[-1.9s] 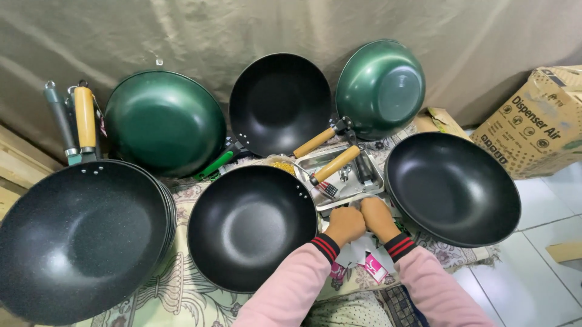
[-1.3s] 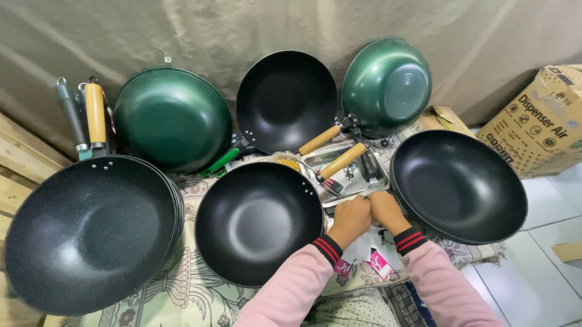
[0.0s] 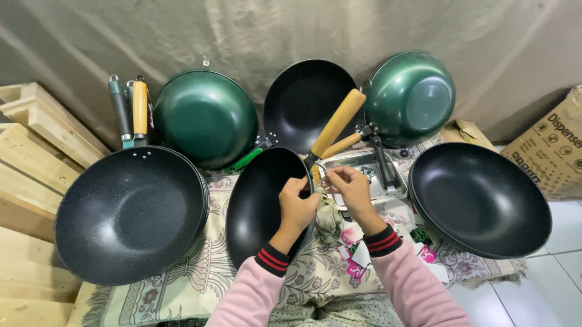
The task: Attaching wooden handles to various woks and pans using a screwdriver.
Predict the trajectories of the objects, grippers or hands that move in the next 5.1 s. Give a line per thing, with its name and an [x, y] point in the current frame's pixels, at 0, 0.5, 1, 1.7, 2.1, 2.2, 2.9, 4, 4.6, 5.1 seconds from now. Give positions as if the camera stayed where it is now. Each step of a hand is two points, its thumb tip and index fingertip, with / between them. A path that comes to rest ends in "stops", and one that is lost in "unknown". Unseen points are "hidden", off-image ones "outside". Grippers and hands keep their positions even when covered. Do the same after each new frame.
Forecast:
green wok with black interior and wooden handle: [268, 209] [287, 209] [281, 210] stops
left hand: [314, 196]/[309, 175] [287, 198]/[292, 184] [279, 199]/[283, 187] [275, 201]/[280, 190] [275, 203]/[280, 192] [275, 203]/[280, 191] [276, 203]/[282, 190] [274, 200]/[276, 195] [273, 203]/[278, 194] [274, 204]/[280, 190]
right hand: [328, 173]/[327, 172] [297, 162]/[298, 159] [287, 163]/[285, 164] [286, 166]/[279, 162] [284, 167]/[281, 166] [283, 167]/[280, 165] [283, 167]/[286, 165] [286, 167]/[283, 162] [283, 169]/[279, 164] [285, 166]/[279, 164]

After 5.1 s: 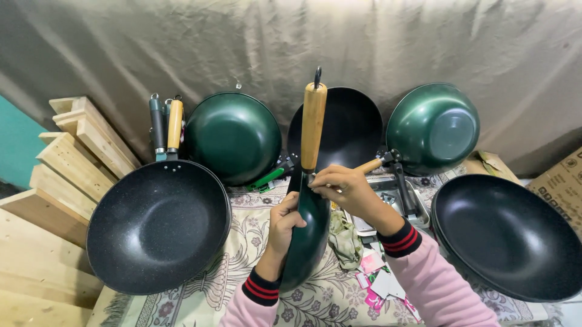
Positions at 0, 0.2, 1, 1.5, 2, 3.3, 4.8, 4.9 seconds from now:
left hand: [304, 225]/[311, 212] [305, 226]/[314, 212] [304, 224]/[310, 209] [304, 226]/[312, 207] [303, 224]/[311, 208] [298, 225]/[305, 213] [292, 222]/[297, 195] [293, 221]/[298, 195]

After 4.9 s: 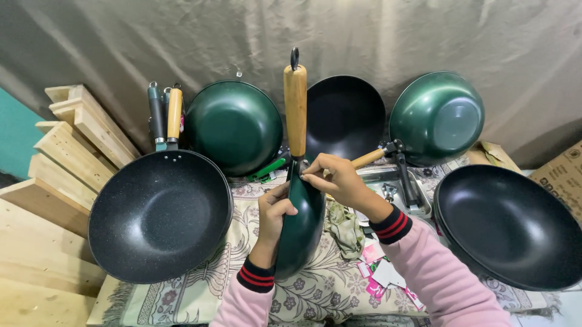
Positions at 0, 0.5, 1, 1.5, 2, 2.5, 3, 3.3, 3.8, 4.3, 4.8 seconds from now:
left hand: [293, 210]/[298, 184] [293, 209]/[297, 181] [292, 208]/[297, 180] [290, 210]/[294, 177] [290, 215]/[301, 190] [289, 212]/[296, 186] [290, 210]/[296, 184] [292, 212]/[293, 166] [293, 216]/[303, 173] [287, 210]/[300, 183] [289, 211]/[302, 188]
right hand: [306, 176]/[306, 174] [305, 173]/[302, 171] [302, 171]/[305, 174] [310, 174]/[309, 169] [310, 174]/[312, 174] [303, 175]/[302, 173] [303, 176]/[305, 176] [312, 162]/[310, 156] [308, 165]/[309, 164] [310, 169]/[308, 162] [307, 170]/[308, 168]

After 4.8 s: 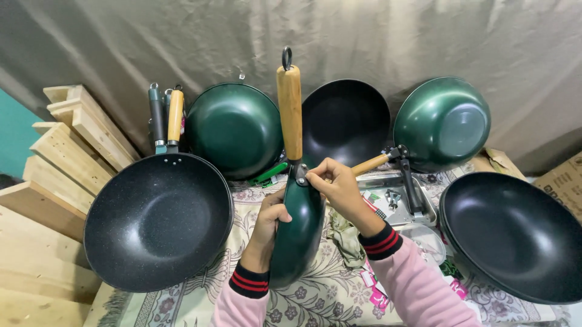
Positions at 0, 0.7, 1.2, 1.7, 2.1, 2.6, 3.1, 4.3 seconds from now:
green wok with black interior and wooden handle: [297, 226] [299, 226] [306, 225] [314, 238] [314, 242] [310, 255] [313, 253] [315, 251]
screwdriver with flag-pattern handle: [371, 207] [371, 207] [371, 207] [371, 207] [371, 207] [371, 207] [371, 207] [321, 211]
left hand: [289, 218]/[304, 194] [292, 215]/[302, 195] [310, 212]/[313, 195] [349, 218]/[345, 183] [303, 189]/[299, 165] [290, 199]/[289, 195] [285, 197]/[285, 196] [312, 206]/[313, 202]
right hand: [309, 176]/[310, 174] [300, 177]/[303, 178] [298, 185]/[314, 172] [336, 188]/[337, 180] [345, 185]/[341, 180] [327, 200]/[325, 193] [339, 201]/[337, 194] [313, 215]/[316, 216]

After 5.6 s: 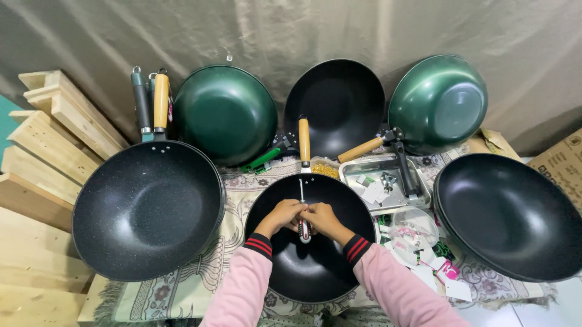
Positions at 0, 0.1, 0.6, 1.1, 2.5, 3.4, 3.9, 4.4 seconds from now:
left hand: [307, 206]/[306, 212] [307, 207]/[305, 213] [307, 208]/[305, 212] [312, 231]/[302, 206] stops

